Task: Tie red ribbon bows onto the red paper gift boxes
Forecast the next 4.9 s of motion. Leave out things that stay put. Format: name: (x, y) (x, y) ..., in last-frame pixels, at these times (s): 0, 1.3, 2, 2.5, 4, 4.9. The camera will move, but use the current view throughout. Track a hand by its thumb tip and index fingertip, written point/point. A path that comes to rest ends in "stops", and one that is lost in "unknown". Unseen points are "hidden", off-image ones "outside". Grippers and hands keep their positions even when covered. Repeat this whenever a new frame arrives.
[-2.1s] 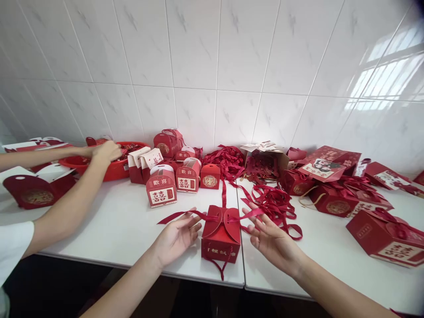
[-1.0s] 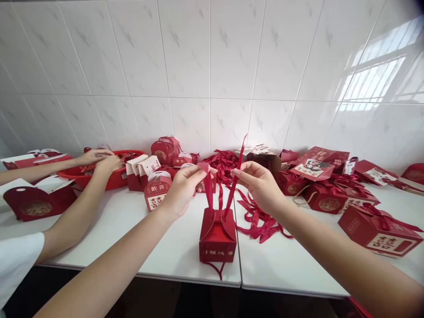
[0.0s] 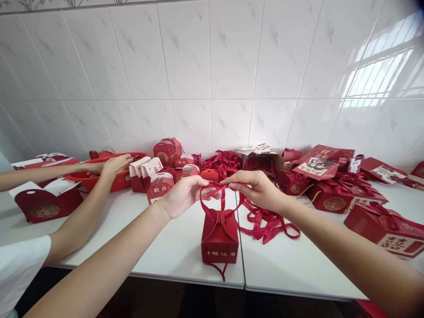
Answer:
red gift box with gold emblem and cord: (220, 238) (220, 236) (224, 242) (225, 249) (224, 242) (310, 199)
red satin ribbon: (218, 191) (218, 220) (219, 223) (220, 223) (223, 226) (312, 182)
left hand: (211, 182)/(205, 195) (205, 221)/(195, 231) (214, 224)/(222, 222) (214, 226)/(224, 231) (205, 223)/(205, 230) (204, 235)/(209, 219)
right hand: (231, 184)/(220, 183) (236, 216)/(240, 213) (225, 218)/(227, 225) (226, 233)/(230, 231) (243, 242)/(239, 219) unknown

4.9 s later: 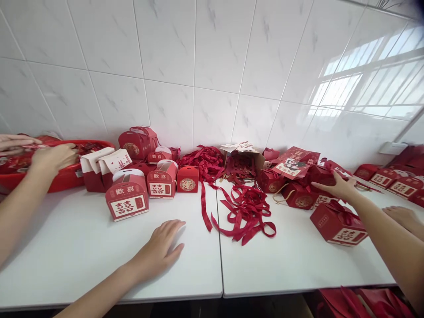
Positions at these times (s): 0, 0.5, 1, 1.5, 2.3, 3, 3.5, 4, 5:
red gift box with gold emblem and cord: (293, 202) (328, 182) stops
red satin ribbon: (294, 187) (329, 167) stops
red gift box with white double-happiness label: (127, 195) (127, 195) (127, 195) (127, 196) (179, 249) (190, 237) (193, 238) (192, 237) (197, 245)
red satin ribbon: hidden (232, 213) (224, 228) (226, 211) (237, 215) (225, 244) (219, 249) (219, 250) (227, 241)
left hand: (179, 244)/(185, 225) (180, 245)/(186, 228) (179, 247)/(185, 232) (139, 192)/(120, 185) (162, 252)/(168, 217) (190, 207)/(182, 195) (190, 211)/(185, 198) (190, 209)/(186, 201) (195, 215)/(191, 204)

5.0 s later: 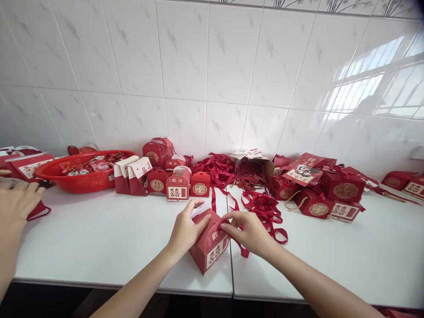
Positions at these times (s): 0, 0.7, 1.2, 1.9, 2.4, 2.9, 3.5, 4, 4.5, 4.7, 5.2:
red gift box with white double-happiness label: (209, 241) (210, 243) (210, 242) (210, 249) (215, 256) (220, 257) stops
red satin ribbon: (237, 238) (237, 240) (255, 242) (223, 255) (226, 242) (227, 239) (220, 227) (224, 231) (222, 237) (223, 238) (224, 230)
left hand: (208, 214)/(205, 204) (211, 216)/(208, 206) (209, 213)/(205, 204) (206, 221)/(200, 213) (197, 226)/(202, 229) (207, 222)/(204, 234) (191, 218)/(190, 222) (207, 231)/(193, 242) (204, 235)/(191, 245) (204, 234)/(193, 241) (195, 263)/(200, 257)
right hand: (222, 226)/(219, 224) (222, 231)/(219, 227) (307, 263)/(300, 281) (221, 235)/(216, 229) (208, 230)/(209, 221) (209, 227)/(209, 216) (241, 222)/(240, 223) (235, 230)/(250, 236) (242, 236)/(256, 245) (248, 242)/(261, 246) (250, 271)/(249, 277)

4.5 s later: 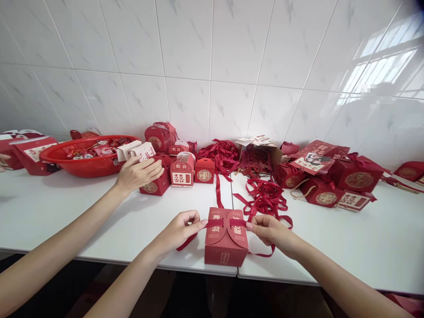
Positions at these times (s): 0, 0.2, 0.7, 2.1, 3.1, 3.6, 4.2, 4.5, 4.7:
red satin ribbon: (227, 223) (227, 223) (228, 215) (231, 210) (234, 187) (231, 187) (232, 200) (228, 224) (227, 222)
left hand: (208, 220)/(195, 229) (209, 219)/(197, 225) (199, 246)/(204, 241) (223, 133)/(224, 139) (249, 177)/(238, 199) (228, 176)/(219, 198) (182, 189)/(173, 202) (159, 233)/(149, 244) (173, 225)/(167, 234)
right hand: (246, 223)/(260, 231) (252, 228)/(265, 232) (254, 255)/(252, 260) (272, 161)/(267, 172) (247, 174)/(237, 193) (248, 186)/(237, 192) (285, 193)/(290, 205) (297, 231)/(304, 247) (285, 222)/(280, 221)

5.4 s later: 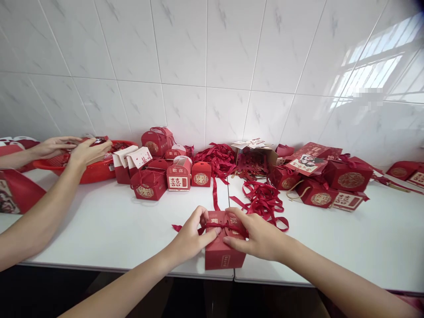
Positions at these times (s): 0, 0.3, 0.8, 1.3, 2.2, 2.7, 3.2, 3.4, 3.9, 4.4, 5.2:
red gift box with white double-happiness label: (224, 241) (230, 241) (225, 243) (226, 252) (227, 248) (224, 243) (223, 243) (234, 238) (338, 209) (349, 213) (349, 213)
red satin ribbon: (223, 226) (228, 226) (224, 222) (225, 223) (224, 226) (224, 222) (225, 227) (235, 219) (355, 198) (359, 200) (359, 200)
small shiny red gift box with gold emblem: (201, 175) (201, 175) (201, 175) (201, 175) (201, 175) (201, 175) (201, 175) (201, 175) (201, 175) (201, 175) (211, 185)
red satin ribbon: (215, 194) (215, 194) (215, 194) (215, 194) (215, 194) (215, 194) (215, 194) (215, 194) (215, 198) (230, 209) (268, 215)
left hand: (218, 226)/(207, 222) (212, 222)/(202, 221) (216, 223)/(218, 234) (216, 227)/(229, 227) (212, 225)/(212, 231) (217, 210)/(210, 225) (209, 218)/(208, 225) (209, 217)/(212, 215) (222, 220)/(224, 218) (225, 206)/(230, 205) (216, 185)/(210, 178)
right hand: (227, 240)/(224, 215) (242, 229)/(244, 217) (243, 217)/(244, 228) (228, 231)/(230, 234) (243, 233)/(249, 230) (248, 227)/(252, 231) (239, 264)/(235, 218) (248, 256)/(248, 205) (316, 205)/(343, 187) (233, 227)/(227, 211) (285, 179)/(283, 193)

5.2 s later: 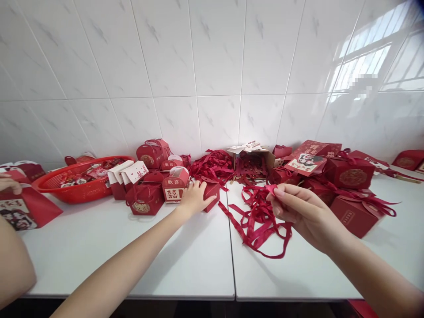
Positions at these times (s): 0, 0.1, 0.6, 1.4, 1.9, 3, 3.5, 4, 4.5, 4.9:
small shiny red gift box with gold emblem: (209, 195) (210, 201) (212, 266) (210, 269) (207, 267) (214, 271) (214, 270) (214, 260) stops
red satin ribbon: (261, 231) (260, 234) (255, 262) (258, 273) (230, 252) (208, 251) (207, 246) (201, 235) (216, 237) (229, 241)
left hand: (213, 195)/(206, 188) (213, 200)/(208, 192) (208, 263)/(218, 235) (214, 241)/(214, 248) (205, 253)/(208, 221) (192, 233)/(197, 239) (197, 233)/(198, 234) (162, 244)/(160, 249) (202, 231)/(196, 234) (200, 234)/(194, 247)
right hand: (275, 191)/(276, 205) (269, 192)/(271, 206) (231, 230)/(248, 242) (223, 239)/(229, 243) (226, 208)/(224, 216) (198, 238)/(196, 222) (201, 240)/(193, 225) (235, 239)/(235, 238) (224, 236)/(236, 240) (237, 230)/(237, 231)

